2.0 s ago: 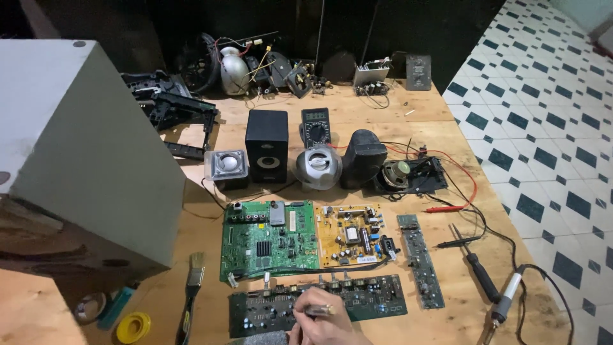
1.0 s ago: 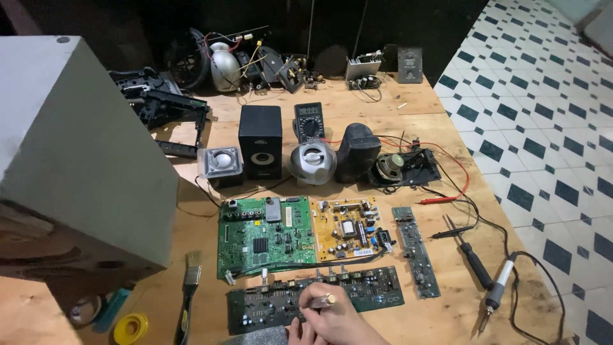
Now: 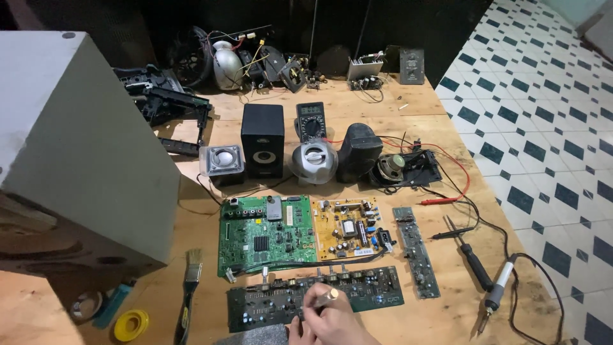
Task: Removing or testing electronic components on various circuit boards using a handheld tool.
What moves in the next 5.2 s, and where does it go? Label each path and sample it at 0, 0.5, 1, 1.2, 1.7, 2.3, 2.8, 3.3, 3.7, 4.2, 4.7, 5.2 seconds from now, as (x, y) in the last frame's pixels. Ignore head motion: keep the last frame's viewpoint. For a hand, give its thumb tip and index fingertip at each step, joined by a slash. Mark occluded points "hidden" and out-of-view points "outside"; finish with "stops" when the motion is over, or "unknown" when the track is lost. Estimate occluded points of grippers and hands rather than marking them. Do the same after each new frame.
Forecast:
small clear-handled screwdriver with brass cap: (324, 299) (326, 297) (337, 297) (341, 294) (358, 292) (352, 297) (365, 304) (350, 282) (362, 290) (367, 305) (362, 307) (360, 308)
left hand: (321, 328)/(320, 318) (324, 331)/(322, 318) (337, 335)/(332, 316) (345, 335)/(341, 315) (344, 334)/(339, 327) (349, 335)/(340, 331) (352, 344)/(346, 326) (351, 338)/(346, 320) (350, 337)/(345, 329) (353, 342)/(343, 334) (355, 344)/(351, 327) outside/(350, 330)
right hand: (308, 306)/(307, 309) (306, 300)/(308, 304) (315, 302)/(316, 305) (318, 302)/(320, 304) (333, 291)/(335, 296) (335, 299)/(338, 301) (344, 303)/(343, 302) (340, 289)/(344, 294) (343, 293)/(346, 298) (345, 303)/(341, 297) (341, 307)/(341, 309) (341, 306)/(341, 307)

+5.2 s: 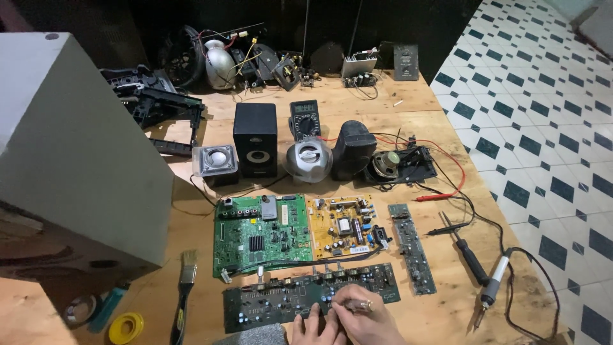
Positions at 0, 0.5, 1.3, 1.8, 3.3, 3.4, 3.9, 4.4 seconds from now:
small clear-handled screwdriver with brass cap: (355, 306) (354, 305) (370, 298) (363, 299) (367, 293) (359, 290) stops
right hand: (336, 303)/(337, 305) (337, 305)/(338, 304) (347, 295)/(348, 297) (342, 298)/(343, 301) (342, 285)/(343, 287) stops

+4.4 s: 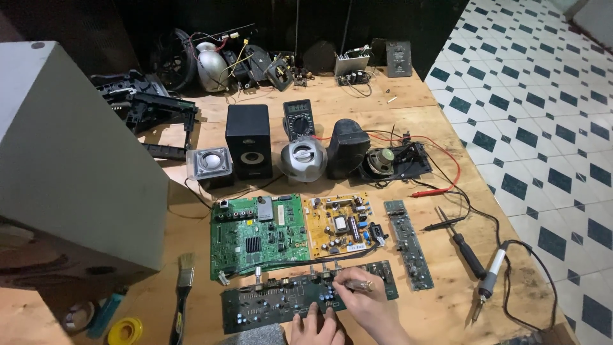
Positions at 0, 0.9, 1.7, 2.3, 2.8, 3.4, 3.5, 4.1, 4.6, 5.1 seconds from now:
small clear-handled screwdriver with brass cap: (356, 285) (357, 282) (358, 283) (358, 282) (360, 284) (367, 289) (369, 290) (379, 293) (376, 291) (375, 289)
left hand: (348, 340)/(339, 331) (348, 341)/(339, 329) (349, 342)/(339, 329) (348, 344)/(339, 327) (348, 344)/(338, 328) outside/(340, 330) outside/(337, 333) (352, 344)/(339, 332) (352, 339)/(342, 328) (352, 340)/(348, 318)
right hand: (336, 283)/(336, 286) (336, 280)/(337, 281) (339, 280)/(339, 284) (339, 281)/(342, 286) (340, 283)/(342, 286) (346, 288)/(345, 293) (347, 284)/(345, 288) (352, 281)/(352, 285) stops

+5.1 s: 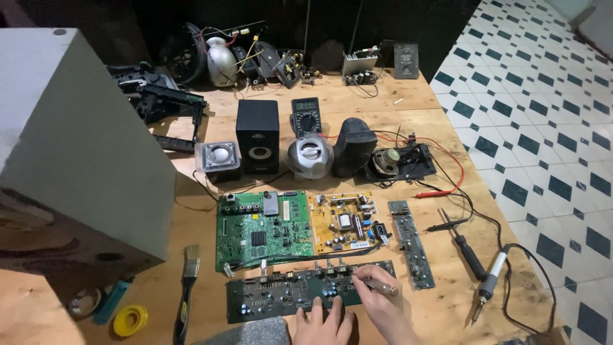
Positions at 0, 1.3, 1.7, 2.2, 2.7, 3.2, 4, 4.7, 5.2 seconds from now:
left hand: (353, 335)/(349, 314) (374, 323)/(354, 296) (377, 326)/(368, 313) (377, 329)/(364, 314) (365, 327)/(366, 300) (367, 330)/(365, 296) (364, 326)/(366, 292) (361, 329)/(359, 297) (374, 311)/(363, 292)
right hand: (356, 277)/(355, 281) (358, 275)/(356, 275) (360, 278)/(359, 281) (361, 276)/(360, 280) (359, 289)/(357, 294) (356, 288)/(356, 291) (364, 287)/(363, 290) (360, 280)/(357, 279) (364, 276)/(365, 276)

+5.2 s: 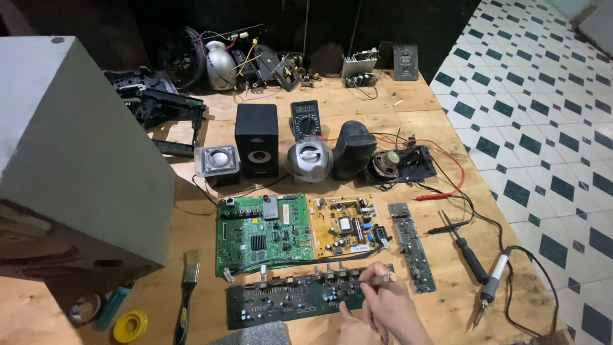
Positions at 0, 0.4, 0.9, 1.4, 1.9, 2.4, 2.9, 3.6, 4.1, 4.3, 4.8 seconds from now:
small clear-handled screwdriver with brass cap: (380, 280) (378, 287) (382, 292) (348, 285) (390, 280) (368, 283) (370, 295) (408, 287) (393, 284) (382, 274) (401, 277)
left hand: (376, 316)/(364, 296) (377, 324)/(362, 297) (374, 312)/(337, 303) (362, 326)/(334, 304) (377, 318)/(366, 301) (374, 321)/(337, 303) (374, 337)/(371, 329) (353, 323)/(349, 263) (339, 299)/(344, 270) (340, 303)/(344, 272) (351, 294)/(350, 262)
right hand: (365, 282)/(366, 282) (360, 285)/(360, 289) (368, 287)/(368, 290) (332, 291)/(336, 292) (375, 282)/(376, 285) (350, 287)/(350, 288) (349, 287)/(344, 289) (378, 290)/(377, 289) (367, 283)/(368, 284) (365, 274)/(368, 280) (378, 276)/(379, 281)

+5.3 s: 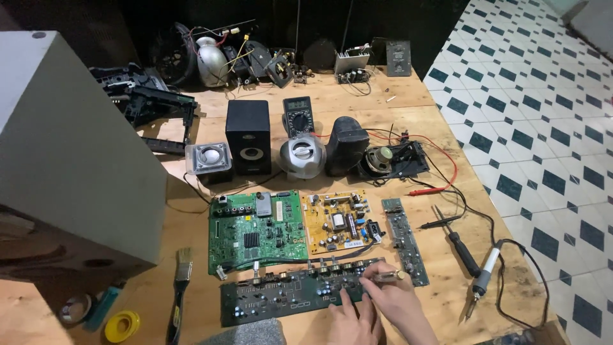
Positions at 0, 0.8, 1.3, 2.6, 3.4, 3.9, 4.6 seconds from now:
small clear-handled screwdriver with brass cap: (386, 277) (384, 276) (382, 279) (386, 279) (392, 280) (386, 277) (377, 266)
left hand: (381, 320)/(366, 297) (382, 323)/(364, 297) (382, 319)/(365, 294) (384, 328)/(373, 303) (382, 332)/(375, 311) (381, 325)/(366, 299) (383, 329)/(369, 299)
right hand: (363, 278)/(366, 281) (363, 277)/(365, 280) (360, 280)/(363, 283) (368, 281)/(369, 284) (371, 277)/(369, 277) (367, 275)/(364, 277) (358, 271)/(356, 270)

